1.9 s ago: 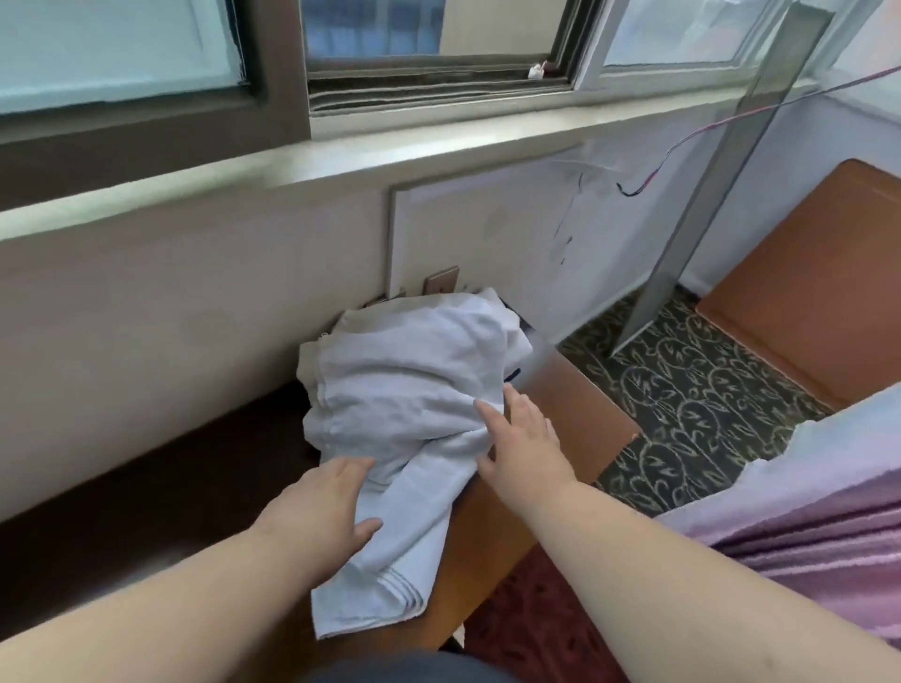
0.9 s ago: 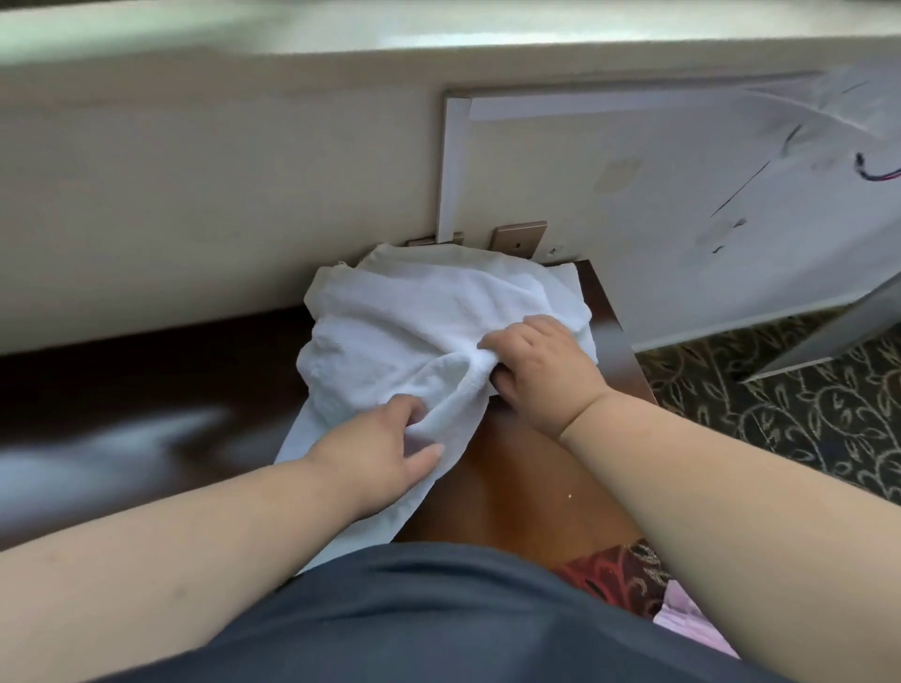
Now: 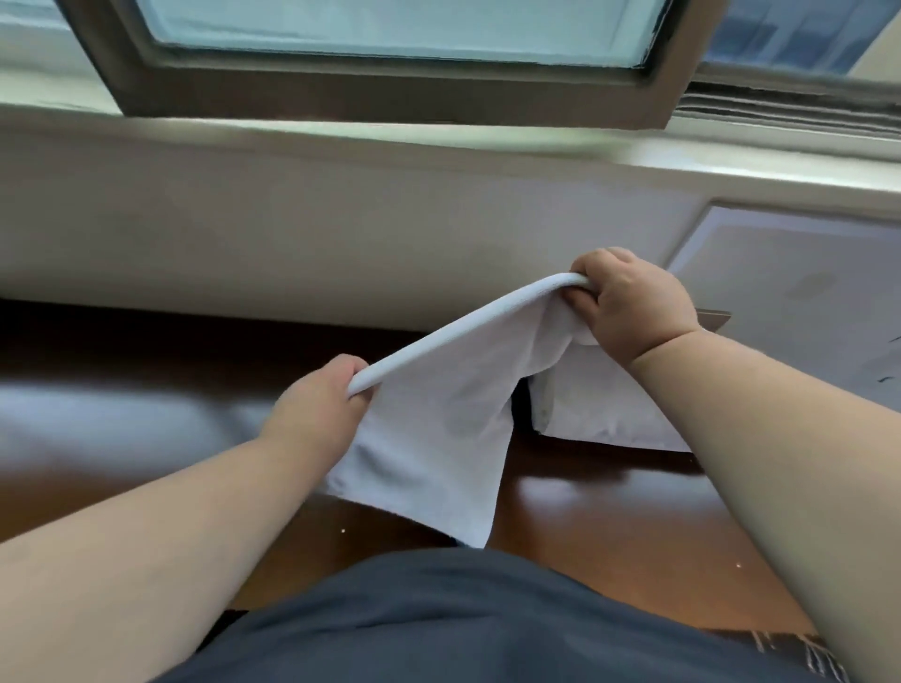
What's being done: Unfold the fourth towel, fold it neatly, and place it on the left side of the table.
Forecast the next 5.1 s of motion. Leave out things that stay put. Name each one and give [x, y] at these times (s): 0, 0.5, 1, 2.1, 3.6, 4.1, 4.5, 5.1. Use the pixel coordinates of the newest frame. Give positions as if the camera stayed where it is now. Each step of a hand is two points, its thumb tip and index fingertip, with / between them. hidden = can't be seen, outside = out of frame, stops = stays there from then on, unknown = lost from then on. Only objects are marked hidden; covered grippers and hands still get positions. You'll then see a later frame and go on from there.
white towel: [458, 394] [236, 364] [183, 398] [103, 405] [76, 354] [208, 437] [298, 457] [260, 436]
left hand: [369, 380]/[367, 382] [90, 326]/[69, 322] outside/[0, 352] outside/[29, 332] [56, 259]/[87, 260] [289, 308]/[299, 303] [371, 345]/[382, 339] [161, 401]/[178, 375]
right hand: [568, 284]/[577, 276] [342, 331]/[376, 318] [209, 452]/[240, 434] [237, 440]/[244, 423] [224, 503]/[234, 490] [361, 502]/[354, 488] [452, 507]/[455, 503] [320, 482]/[354, 456]

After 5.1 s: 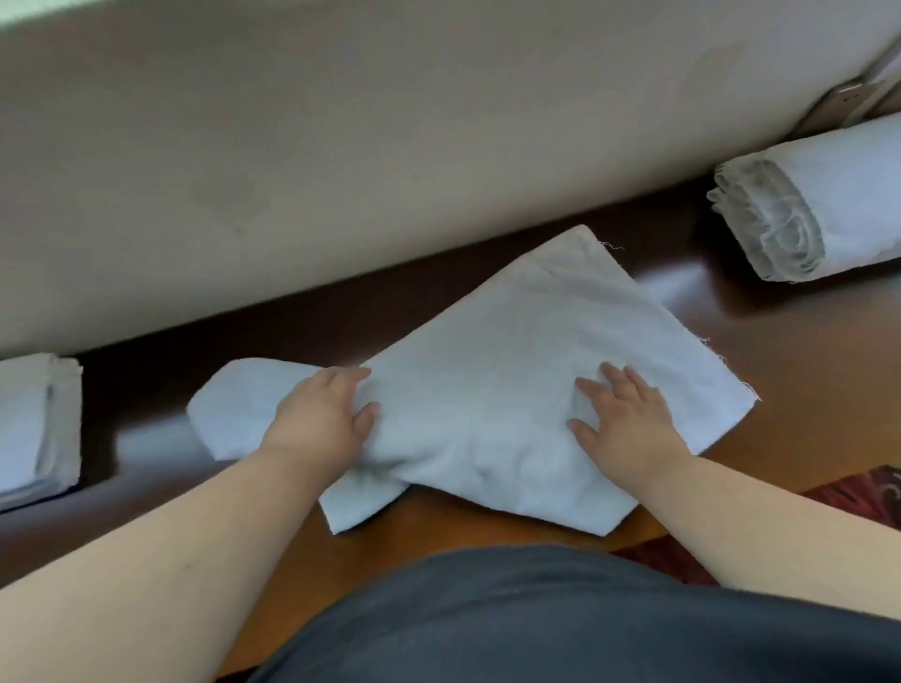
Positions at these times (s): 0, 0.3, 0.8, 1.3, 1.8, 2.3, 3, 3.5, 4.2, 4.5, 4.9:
white towel: [493, 394] [412, 410] [334, 391] [343, 411] [310, 412] [375, 416] [363, 416] [366, 424] [355, 424] [286, 502] [247, 448]
left hand: [372, 399]/[361, 364] [279, 480]/[255, 418] [202, 440]/[204, 427] [185, 359]/[261, 369] [181, 468]/[179, 455] [190, 532]/[167, 522] [185, 531]/[177, 542] [193, 520]/[128, 519] [176, 548]/[144, 542] [135, 496]/[136, 495] [133, 498]/[142, 492]
right hand: [573, 417]/[583, 377] [440, 398]/[448, 361] [217, 442]/[226, 431] [250, 322]/[272, 316] [212, 320]/[242, 296] [362, 327]/[378, 294] [576, 381]/[653, 379] [582, 390]/[632, 357] [357, 496]/[385, 440] [139, 442]/[132, 426] [146, 390]/[150, 398]

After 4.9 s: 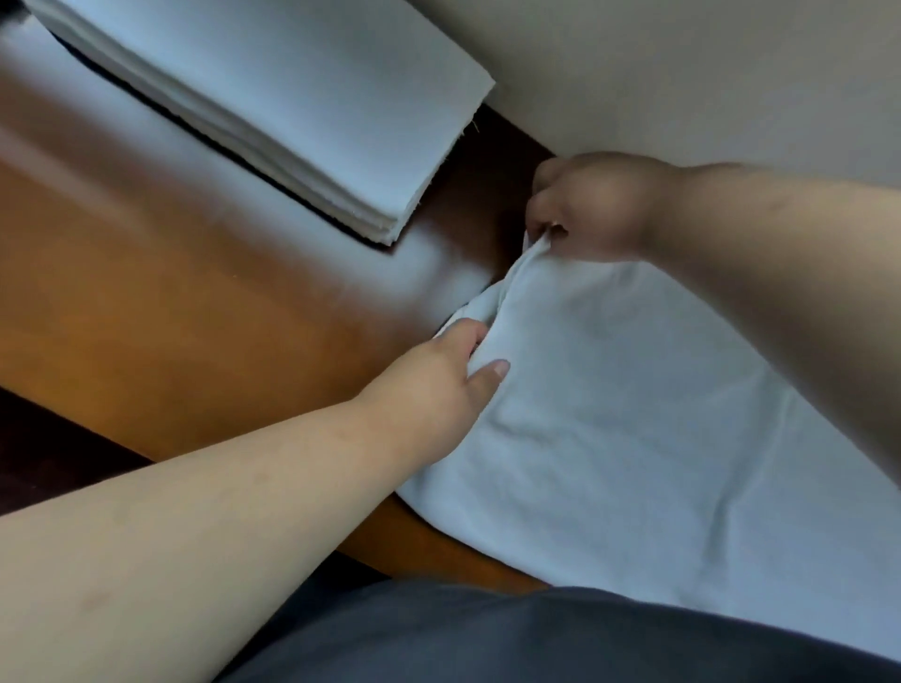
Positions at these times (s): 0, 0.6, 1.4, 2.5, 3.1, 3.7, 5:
white towel: [704, 451] [705, 442] [677, 485] [688, 493] [681, 469] [729, 482] [818, 586]
left hand: [504, 355]/[496, 347] [516, 408]/[506, 422] [435, 362]/[405, 366] [534, 337]/[557, 270] [637, 407]/[669, 350] [730, 506]/[732, 456] outside
right hand: [552, 232]/[530, 235] [577, 171]/[557, 172] [560, 186]/[539, 184] [669, 330]/[674, 304] [689, 570]/[734, 530] [869, 654]/outside [895, 654]/outside

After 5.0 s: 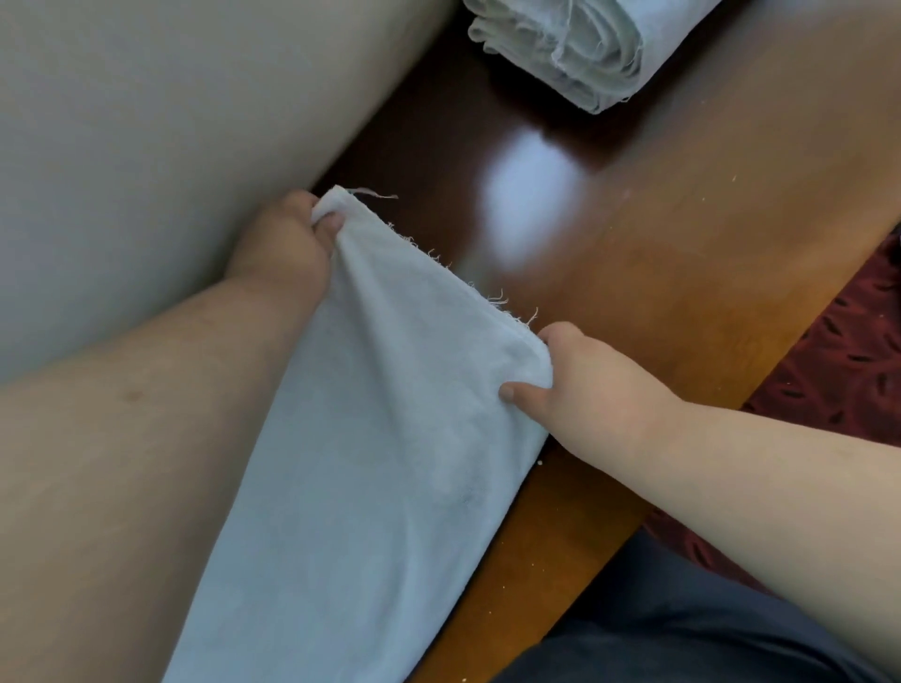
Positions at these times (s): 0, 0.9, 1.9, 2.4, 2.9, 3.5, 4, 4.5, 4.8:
white towel: [352, 521] [311, 497] [242, 638] [233, 604] [291, 559] [394, 491] [379, 494] [357, 506] [363, 494]
left hand: [337, 206]/[324, 217] [250, 588]/[214, 544] outside outside outside [390, 234]/[411, 210] [398, 217]/[413, 209] [384, 193]/[388, 193] [381, 191]/[396, 195]
right hand: [501, 382]/[539, 369] [474, 439]/[455, 365] [474, 564]/[480, 475] [533, 512]/[548, 451] [595, 396]/[624, 379] [581, 414]/[613, 411] [630, 375]/[661, 385] [587, 408]/[608, 391] [579, 395]/[615, 390]

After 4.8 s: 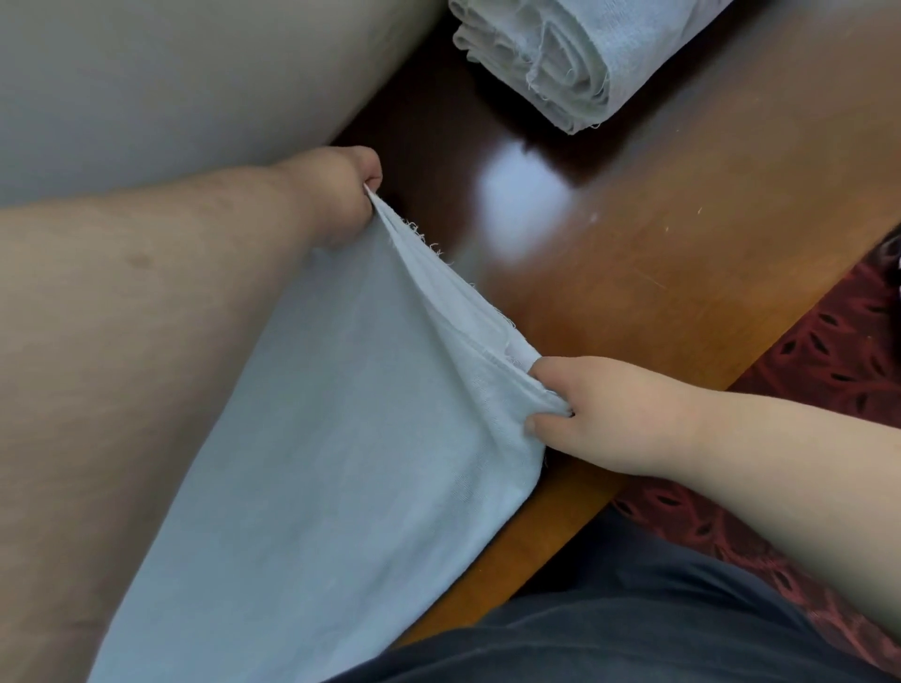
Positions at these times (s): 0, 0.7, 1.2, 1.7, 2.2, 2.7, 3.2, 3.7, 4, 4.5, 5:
white towel: [310, 493] [362, 519] [312, 542] outside outside outside outside outside outside outside outside
left hand: [352, 200]/[367, 204] [378, 213]/[361, 206] [332, 212]/[334, 199] outside outside outside outside outside outside [74, 618]/[27, 573] [9, 599]/[4, 570]
right hand: [523, 415]/[557, 412] [533, 401]/[586, 388] [540, 411]/[563, 414] outside outside outside [282, 672]/[243, 614] [183, 665]/[224, 664] [246, 664]/[280, 615] [186, 589]/[196, 557] [179, 513]/[188, 499]

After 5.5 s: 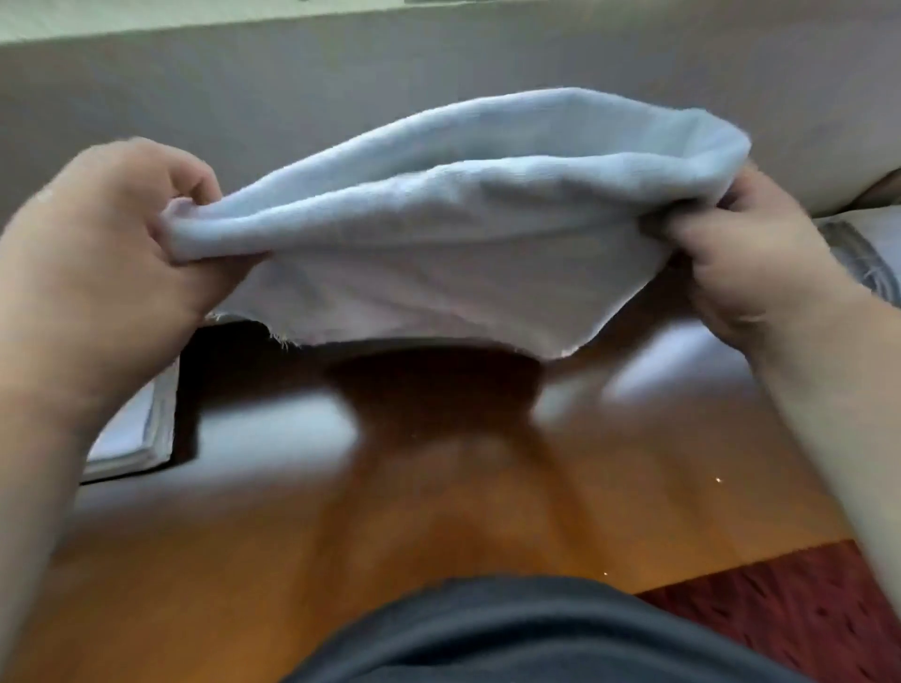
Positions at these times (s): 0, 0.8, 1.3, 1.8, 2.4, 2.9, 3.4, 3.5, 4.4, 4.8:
white towel: [458, 225] [458, 450] [444, 449] [442, 449] [438, 371] [434, 371] [447, 359] [439, 361] [439, 374] [455, 381]
left hand: [258, 252]/[226, 220] [459, 460]/[461, 416] [440, 603]/[447, 519] [336, 591]/[355, 553] [311, 307]/[301, 320] [315, 355]/[305, 371] [419, 339]/[405, 290] [467, 376]/[467, 334] [329, 387]/[290, 393] [356, 384]/[351, 398]
right hand: [638, 225]/[622, 163] [506, 460]/[494, 416] [515, 559]/[495, 483] [614, 625]/[580, 541] [559, 297]/[576, 277] [552, 332]/[571, 306] [525, 321]/[521, 266] [484, 349]/[473, 310] [547, 367]/[578, 355] [556, 373]/[583, 342]

